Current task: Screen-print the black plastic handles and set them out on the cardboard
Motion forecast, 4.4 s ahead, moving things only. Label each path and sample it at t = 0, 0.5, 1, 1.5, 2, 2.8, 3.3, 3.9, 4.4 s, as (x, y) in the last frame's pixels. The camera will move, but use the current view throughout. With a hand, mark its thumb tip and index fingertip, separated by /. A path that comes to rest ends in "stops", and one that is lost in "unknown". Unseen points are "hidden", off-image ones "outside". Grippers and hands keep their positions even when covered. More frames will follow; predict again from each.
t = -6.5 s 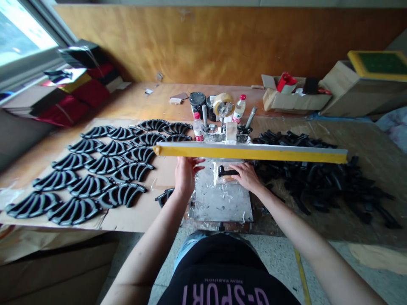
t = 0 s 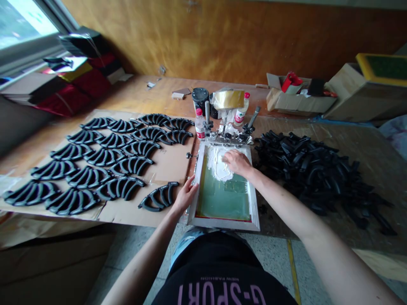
screen-printing frame with yellow edge: (225, 184) (225, 185) (230, 181) (235, 145) (235, 145) (235, 145) (229, 184) (224, 183) (225, 185)
small ink-covered squeegee: (226, 158) (223, 176) (231, 131) (231, 131) (231, 131) (231, 131) (231, 131) (223, 170) (224, 173)
black plastic handle: hidden hidden hidden (224, 168) (138, 217) (140, 211) stops
black plastic handle: hidden hidden hidden hidden (255, 175) (225, 171) hidden hidden hidden
left hand: (198, 185)/(196, 176) (197, 184)/(195, 176) (185, 165)/(194, 165) (209, 170)/(214, 174) (143, 213)/(156, 215) (180, 153)/(184, 158) (191, 167)/(197, 166) (196, 179)/(196, 173) (197, 178)/(196, 173)
right hand: (227, 162)/(225, 163) (229, 176)/(223, 177) (248, 138)/(247, 129) (226, 178)/(224, 176) (254, 175)/(254, 172) (233, 174)/(225, 170) unknown

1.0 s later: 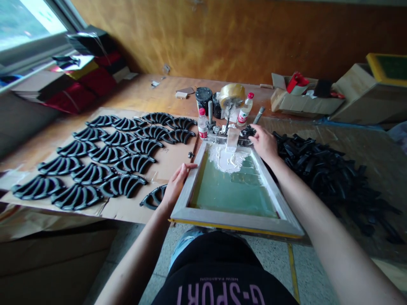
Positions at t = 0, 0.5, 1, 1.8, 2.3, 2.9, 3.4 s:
screen-printing frame with yellow edge: (232, 183) (238, 147) (238, 147) (238, 147) (231, 185) (226, 184) (226, 187)
small ink-covered squeegee: (233, 138) (233, 138) (233, 138) (233, 138) (233, 138) (225, 172) (226, 175)
black plastic handle: hidden (226, 169) (140, 214) (142, 209) stops
black plastic handle: hidden hidden (258, 177) (227, 172) hidden hidden hidden
left hand: (188, 165)/(196, 166) (211, 171)/(216, 175) (144, 211)/(157, 214) (182, 153)/(186, 157) (193, 167)/(199, 166) (198, 179)/(197, 173) (198, 178)/(197, 173)
right hand: (251, 139)/(251, 130) (228, 179)/(226, 177) (256, 177)/(256, 174) (235, 175)/(227, 171) unknown

